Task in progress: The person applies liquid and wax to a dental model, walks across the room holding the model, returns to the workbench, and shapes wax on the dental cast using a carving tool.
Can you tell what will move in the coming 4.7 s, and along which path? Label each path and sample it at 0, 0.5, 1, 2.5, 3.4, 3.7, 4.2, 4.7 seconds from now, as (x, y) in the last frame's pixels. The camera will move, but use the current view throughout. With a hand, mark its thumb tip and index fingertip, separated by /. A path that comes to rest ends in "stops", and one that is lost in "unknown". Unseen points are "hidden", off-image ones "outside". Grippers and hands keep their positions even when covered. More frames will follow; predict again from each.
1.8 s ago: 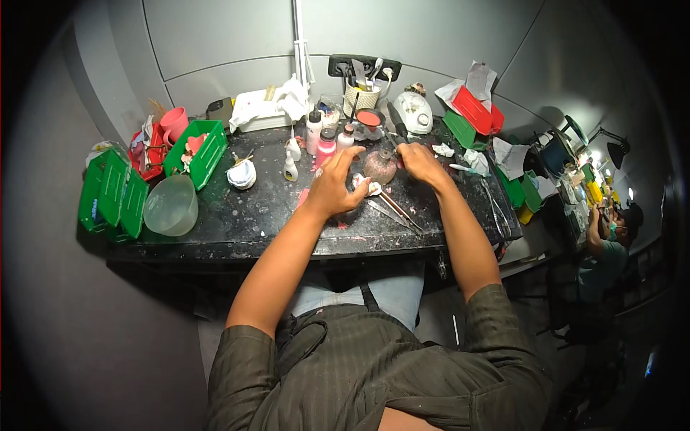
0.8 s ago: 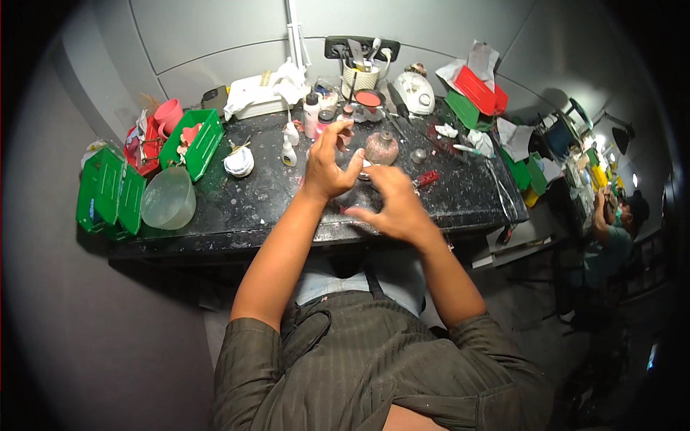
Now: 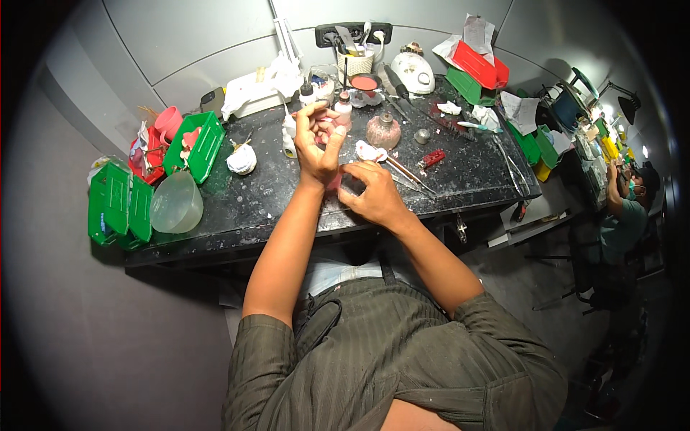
crumpled white tissue: (450, 108) (450, 108) (450, 108) (459, 101) (476, 153) (464, 160) stops
left hand: (341, 129)/(325, 105) (262, 122)/(293, 105) (236, 129)/(265, 110) (232, 143)/(254, 127) stops
right hand: (342, 192)/(342, 172) (344, 194)/(350, 177) (336, 202)/(341, 194) (460, 108)/(461, 99) (481, 159)/(484, 150) (476, 150)/(478, 146) (395, 79)/(395, 84) (390, 84)/(390, 86)

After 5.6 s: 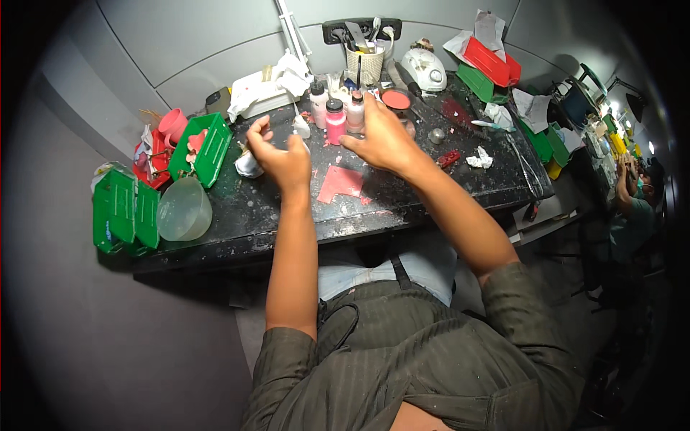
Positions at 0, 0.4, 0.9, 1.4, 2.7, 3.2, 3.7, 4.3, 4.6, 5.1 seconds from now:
bright pink bottle with black cap: (335, 123) (330, 120) (310, 125) (298, 127) (296, 135) (294, 133) (269, 134) (282, 142) (281, 144) (292, 147)
tall pale pink bottle with black nozzle: (319, 105) (315, 105) (306, 98) (303, 95) (304, 102) stops
small pinkish bottle with a brush in it: (356, 113) (346, 107) (322, 107) (306, 108) (309, 122) (307, 117) (279, 152) (337, 131) (333, 131) (330, 135)
left hand: (283, 136)/(260, 124) (309, 143)/(284, 115) (300, 135)/(298, 109) (286, 136)/(289, 115) (271, 111)/(286, 116) (270, 112)/(283, 118) (255, 114)/(282, 122) (264, 110)/(293, 120) (262, 112)/(288, 120) (277, 117)/(291, 125)
right hand: (344, 142)/(367, 96) (324, 141)/(356, 96) (304, 148)/(329, 106) (289, 154)/(316, 114) (378, 180)/(387, 161) (299, 152)/(325, 100) (284, 166)/(298, 146) (334, 146)/(347, 132) (326, 147)/(348, 123) (319, 150)/(333, 135)

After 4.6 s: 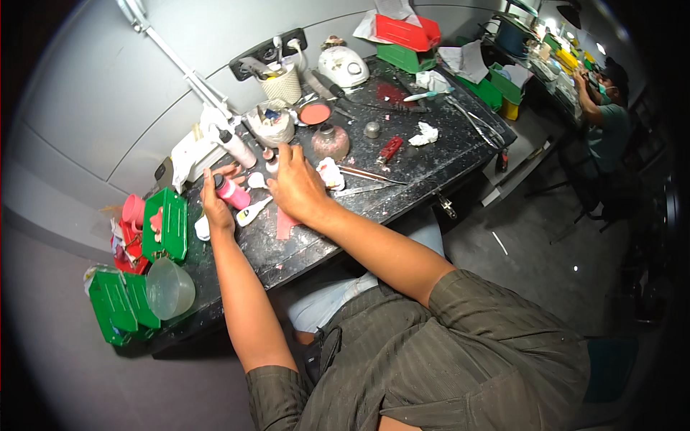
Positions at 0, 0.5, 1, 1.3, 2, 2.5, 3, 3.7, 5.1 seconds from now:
bright pink bottle with black cap: (232, 193) (240, 193) (212, 189) (207, 188) (225, 178) stops
small pinkish bottle with a brush in it: (272, 164) (267, 171) (279, 152) stops
small white glue bottle with yellow label: (251, 212) (251, 212) (251, 212) (251, 212) (243, 219) (214, 207) (229, 201) (233, 200) (237, 198)
left hand: (204, 170)/(232, 167) (217, 171)/(235, 170) (225, 179)/(210, 182) (220, 176)/(207, 183) (252, 224)/(244, 211) (227, 203)/(217, 203) (247, 201)/(235, 204) (246, 206)/(235, 213) (247, 209)/(236, 216)
right hand: (273, 181)/(284, 150) (266, 187)/(273, 168) (278, 161)/(289, 139) (275, 187)/(285, 168) (243, 178)/(248, 172) (252, 180)/(256, 166) (263, 185)/(270, 176) (406, 151)/(413, 145) (328, 169)/(339, 137)

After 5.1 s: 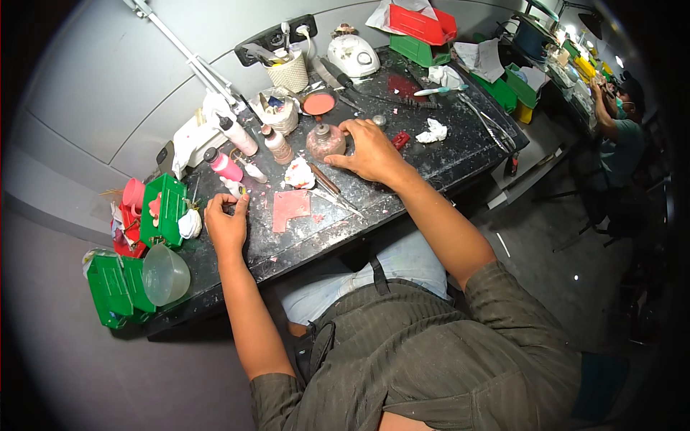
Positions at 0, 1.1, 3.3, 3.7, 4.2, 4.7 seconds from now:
left hand: (246, 197)/(235, 204) (238, 197)/(228, 205) (223, 182)/(217, 191) (224, 209)/(225, 208) stops
right hand: (330, 161)/(343, 129) (464, 127)/(466, 132) (450, 118)/(461, 121) (450, 134)/(454, 124) (448, 137)/(453, 125) (445, 137)/(449, 122)

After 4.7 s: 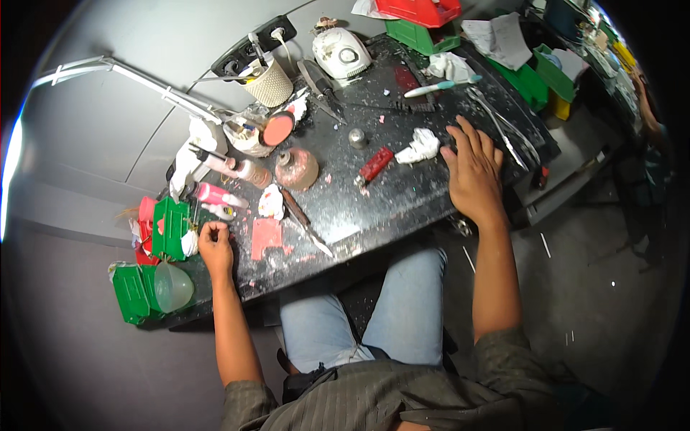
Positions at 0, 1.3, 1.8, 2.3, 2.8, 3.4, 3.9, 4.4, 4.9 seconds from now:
tall pale pink bottle with black nozzle: (221, 166) (221, 166) (221, 166) (221, 166) (221, 166) (228, 167) (219, 172) (214, 175) (203, 182)
small black nozzle cap: hidden hidden hidden (267, 81) (195, 136) (211, 148) (213, 145) hidden hidden
left hand: (223, 224)/(224, 226) (226, 233)/(226, 232) (229, 234)/(228, 230) (232, 232)/(227, 227) (202, 190)/(194, 188) (237, 153)/(231, 152) stops
right hand: (448, 152)/(454, 130) (282, 106)/(277, 107) (289, 114)/(285, 115) (274, 83)/(270, 77) (199, 132)/(194, 133) (212, 148)/(212, 144) (219, 142)/(216, 138) (217, 152)/(221, 140) (219, 150)/(223, 139)

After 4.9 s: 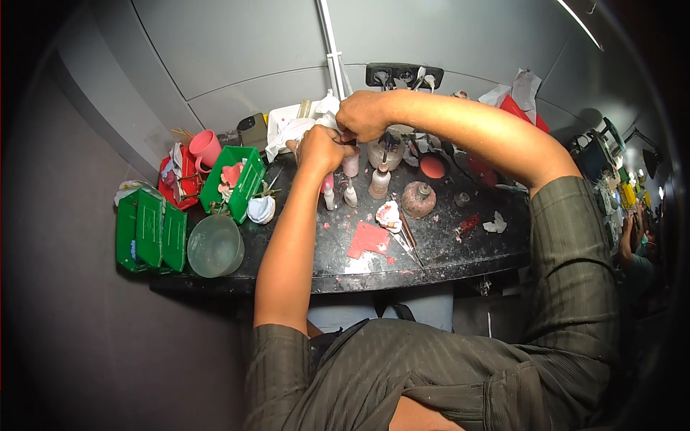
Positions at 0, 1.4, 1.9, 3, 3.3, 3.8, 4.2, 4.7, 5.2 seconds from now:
bright pink bottle with black cap: (328, 181) (305, 164) (296, 184) (303, 185) (299, 194) (304, 178) (304, 166) (320, 176) (318, 177)
tall pale pink bottle with black nozzle: (350, 162) (331, 172) stops
left hand: (356, 154)/(345, 147) (317, 161)/(311, 148) (277, 160)/(305, 155) (282, 159)/(302, 164) (284, 163)/(308, 168) (284, 150)/(309, 159) (309, 159)/(310, 156) (331, 182)/(323, 164) (328, 183)/(320, 162)
right hand: (352, 139)/(358, 132) (309, 154)/(317, 138) (305, 158)/(296, 156) (286, 152)/(310, 145) (280, 165)/(303, 156) (283, 151)/(317, 135) (357, 156)/(358, 143) (341, 158)/(336, 152) (361, 132)/(354, 112)

